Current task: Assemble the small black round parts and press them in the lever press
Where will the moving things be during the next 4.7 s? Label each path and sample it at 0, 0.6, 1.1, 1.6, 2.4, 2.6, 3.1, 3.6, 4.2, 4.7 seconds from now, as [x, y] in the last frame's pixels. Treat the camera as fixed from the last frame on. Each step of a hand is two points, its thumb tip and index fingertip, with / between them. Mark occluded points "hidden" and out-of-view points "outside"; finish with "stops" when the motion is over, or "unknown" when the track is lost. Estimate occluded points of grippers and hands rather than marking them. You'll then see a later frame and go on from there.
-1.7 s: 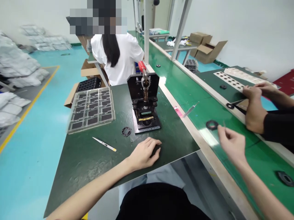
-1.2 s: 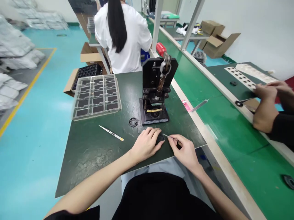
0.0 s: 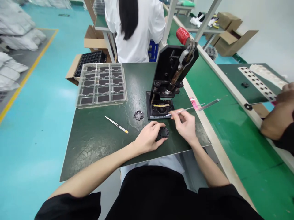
thin metal rod: [181, 111] [177, 122] [169, 123] [191, 120] [183, 127] [178, 123] [174, 120] [173, 120] [171, 121] [184, 117]
left hand: [166, 138]/[165, 127] [165, 138]/[163, 128] [162, 137]/[163, 124] [166, 138]/[162, 126] [165, 135]/[161, 125] [165, 135]/[161, 126] [165, 135]/[161, 125] [165, 135]/[161, 126] [164, 134]/[161, 125] [163, 134]/[157, 125]
right hand: [173, 111]/[171, 115] [166, 125]/[166, 130] [162, 125]/[162, 130] [179, 122]/[175, 126] [183, 127]/[179, 126] [179, 122]/[174, 124] [175, 118]/[172, 120] [173, 119]/[171, 123] [164, 123]/[162, 127] [176, 117]/[174, 122]

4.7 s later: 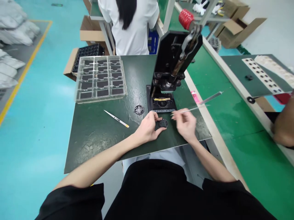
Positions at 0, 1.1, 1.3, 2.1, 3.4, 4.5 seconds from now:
black round plastic part: [163, 124] [163, 102] stops
metal tweezers with yellow end: [117, 117] [117, 117] [117, 117] [115, 121] [138, 129] [133, 127]
thin metal rod: [185, 111] [230, 123] stops
left hand: [164, 128]/[158, 119] [142, 110]/[140, 102] [127, 121]/[128, 115] [116, 121]/[118, 122] [142, 120]/[142, 119] [143, 107]/[138, 105]
right hand: [177, 110]/[175, 115] [225, 137]/[237, 133] [204, 129]/[205, 124] [212, 36]/[205, 37] [164, 102]/[171, 103] [157, 100]/[167, 101]

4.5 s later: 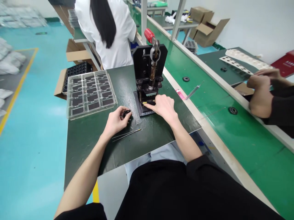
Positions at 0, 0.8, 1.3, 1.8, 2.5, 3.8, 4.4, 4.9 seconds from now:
black round plastic part: [151, 104] [236, 91] [232, 88] stops
black round plastic part: [127, 115] [129, 117] [128, 116] [126, 117] [130, 119] [120, 114] [122, 113] [137, 120]
black round plastic part: [186, 79] [186, 79] [186, 79] [198, 84] [181, 108] stops
metal tweezers with yellow end: [127, 134] [127, 134] [127, 134] [127, 134] [127, 134] [127, 134] [136, 135] [167, 131]
thin metal rod: [212, 112] [212, 112] [212, 112] [212, 112] [207, 120] [200, 129] stops
left hand: [133, 113]/[129, 112] [135, 116]/[131, 115] [135, 116]/[131, 115] [134, 116]/[130, 115] [136, 119]/[133, 117] [125, 113]/[123, 108] [127, 114]/[124, 108] [141, 124]/[138, 113]
right hand: [145, 104]/[155, 103] [228, 92]/[238, 93] [226, 89]/[230, 91] [195, 87]/[192, 86] [205, 102]/[203, 108] unknown

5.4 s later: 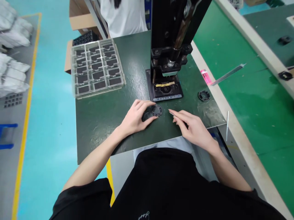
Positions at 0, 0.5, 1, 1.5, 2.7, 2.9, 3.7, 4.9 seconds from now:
black round plastic part: [156, 111] [156, 115] [154, 115] [154, 115] [158, 119] [158, 119] [158, 119] [155, 118]
metal tweezers with yellow end: [179, 117] [170, 117] [163, 116] [160, 115] hidden hidden hidden [186, 113]
left hand: [157, 117]/[155, 105] [160, 123]/[158, 108] [160, 122]/[154, 106] [162, 121]/[154, 106] [159, 120]/[167, 112] [158, 120]/[168, 112] [156, 119]/[166, 113] [160, 124]/[160, 107]
right hand: [175, 118]/[167, 112] [168, 117]/[165, 117] [161, 115]/[161, 118] [159, 114]/[161, 119] [161, 115]/[159, 119] [161, 115]/[160, 120] [161, 115]/[161, 120] [182, 112]/[181, 110]

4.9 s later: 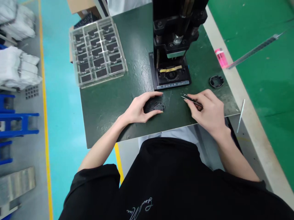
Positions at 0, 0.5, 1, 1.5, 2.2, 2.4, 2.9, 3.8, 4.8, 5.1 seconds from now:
metal tweezers with yellow end: [192, 101] [189, 101] [202, 98] [217, 96] [201, 37] [204, 41] stops
thin metal rod: [241, 115] [241, 115] [241, 115] [241, 115] [241, 115] [241, 115] [241, 113] [264, 99] [220, 119] [221, 124]
left hand: [162, 112]/[163, 94] [160, 109]/[160, 95] [164, 101]/[163, 102] [152, 93]/[150, 98] [149, 92]/[149, 97] [149, 93]/[149, 98] [150, 93]/[150, 96] [150, 95]/[150, 98] [228, 121]/[239, 117] [224, 132]/[230, 124]
right hand: [188, 100]/[186, 97] [183, 101]/[181, 95] [164, 107]/[157, 101] [212, 98]/[206, 91] [198, 42]/[200, 39] [234, 58]/[226, 58] [241, 105]/[241, 110] [268, 100]/[264, 103] [218, 115]/[217, 119] [221, 120]/[215, 124]

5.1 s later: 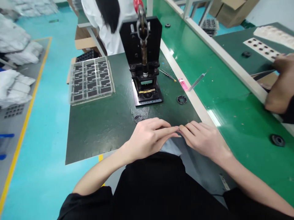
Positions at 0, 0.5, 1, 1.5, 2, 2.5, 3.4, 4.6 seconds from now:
black round plastic part: [139, 119] [138, 122] [141, 122] [154, 117] stops
thin metal rod: [178, 131] [192, 116] [155, 86] [171, 109] [168, 105] [161, 108] [157, 109] [158, 106]
left hand: [176, 136]/[180, 129] [146, 123]/[143, 115] [139, 127]/[138, 118] [152, 123]/[157, 112] [154, 123]/[155, 112] [154, 122]/[151, 111] stops
right hand: [181, 128]/[181, 132] [183, 116]/[177, 119] [150, 86]/[150, 92] [166, 115]/[167, 118] [160, 110]/[159, 113] [156, 111]/[155, 113] [153, 112]/[152, 115] [164, 107]/[156, 101]

